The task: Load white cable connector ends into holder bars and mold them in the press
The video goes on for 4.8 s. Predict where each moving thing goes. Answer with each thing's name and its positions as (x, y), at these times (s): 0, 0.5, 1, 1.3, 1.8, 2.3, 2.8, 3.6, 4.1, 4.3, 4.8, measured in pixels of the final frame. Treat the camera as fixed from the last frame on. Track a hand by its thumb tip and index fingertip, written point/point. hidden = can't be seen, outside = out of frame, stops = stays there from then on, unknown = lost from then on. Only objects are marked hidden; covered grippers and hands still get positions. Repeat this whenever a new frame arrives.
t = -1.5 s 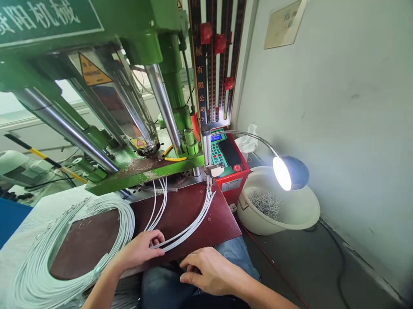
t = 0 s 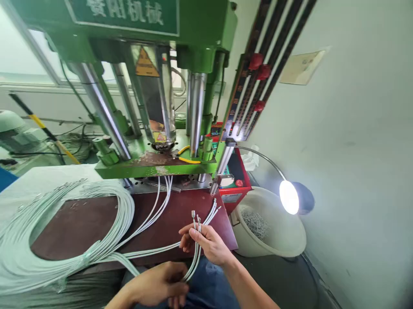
bunch of white cables: (197, 253) (199, 233) (193, 242) (185, 254) (172, 266) (177, 262) (189, 268) (191, 265) (191, 266) (190, 268) (188, 269)
metal holder bar: hidden hidden hidden hidden hidden (194, 208) (194, 229) (193, 225) (190, 227) stops
left hand: (197, 289)/(187, 291) (198, 262)/(203, 273) (191, 248)/(198, 258) (182, 246)/(190, 247) (174, 250)/(178, 247) (185, 242)/(186, 247) (202, 248)/(197, 263) (195, 243)/(196, 255) (199, 243)/(195, 254) (199, 243)/(194, 254) (197, 247)/(192, 260)
right hand: (191, 230)/(179, 233) (192, 248)/(187, 250) unknown

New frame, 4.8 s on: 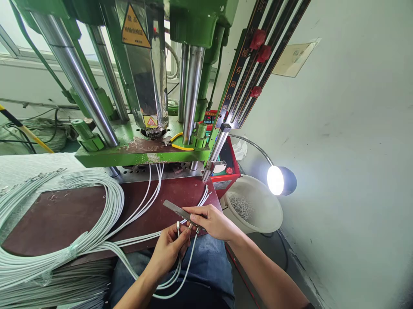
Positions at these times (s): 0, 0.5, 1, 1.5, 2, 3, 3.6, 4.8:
bunch of white cables: (185, 251) (185, 249) (187, 246) (187, 249) (186, 250) (189, 247) (188, 230) (186, 211)
metal holder bar: (183, 214) (180, 214) (188, 209) (183, 212) (182, 212) (182, 215) (187, 197) (177, 188)
left hand: (193, 230)/(188, 242) (194, 225)/(189, 239) (180, 225)/(182, 226) (184, 223)/(185, 241) (187, 224)/(184, 243) (191, 238)/(189, 248) (187, 249)/(187, 263) (162, 199)/(159, 196)
right hand: (189, 219)/(180, 211) (188, 219)/(179, 211) (194, 213)/(185, 204) (192, 218)/(181, 212) (191, 218)/(180, 211) (192, 216)/(180, 212) (195, 199)/(185, 194) (185, 189)/(180, 187)

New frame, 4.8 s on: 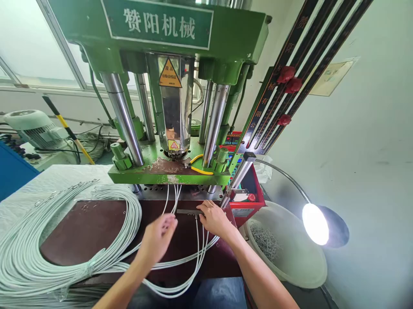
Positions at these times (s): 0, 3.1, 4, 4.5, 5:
bunch of white cables: (201, 240) (208, 245) stops
bunch of white cables: (173, 204) (188, 268) (217, 277) (236, 283) (234, 274)
metal holder bar: hidden (184, 228) (188, 189) (185, 199) (183, 196)
right hand: (201, 215)/(197, 211) (193, 234)/(200, 239) (195, 197)/(198, 201) (184, 204)/(193, 203) (188, 202)/(193, 198)

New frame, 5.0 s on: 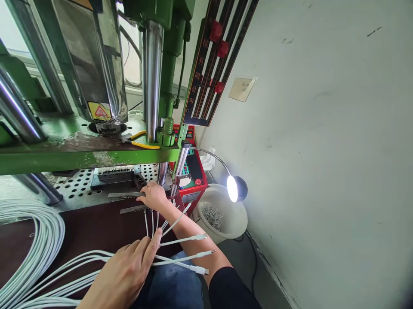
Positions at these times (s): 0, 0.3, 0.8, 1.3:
bunch of white cables: (152, 225) (152, 225) (152, 225) (146, 234)
bunch of white cables: (177, 247) (178, 245) outside hidden
left hand: (133, 261)/(162, 236) (132, 259)/(164, 232) outside (108, 235)/(110, 239)
right hand: (135, 200)/(141, 195) (135, 199)/(142, 195) (141, 195)/(143, 190) (157, 206)/(152, 205)

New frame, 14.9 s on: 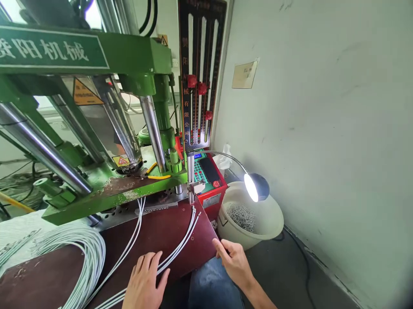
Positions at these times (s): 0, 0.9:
left hand: (163, 266)/(164, 262) (173, 270)/(169, 283)
right hand: (212, 245)/(220, 264) (185, 258)/(180, 264)

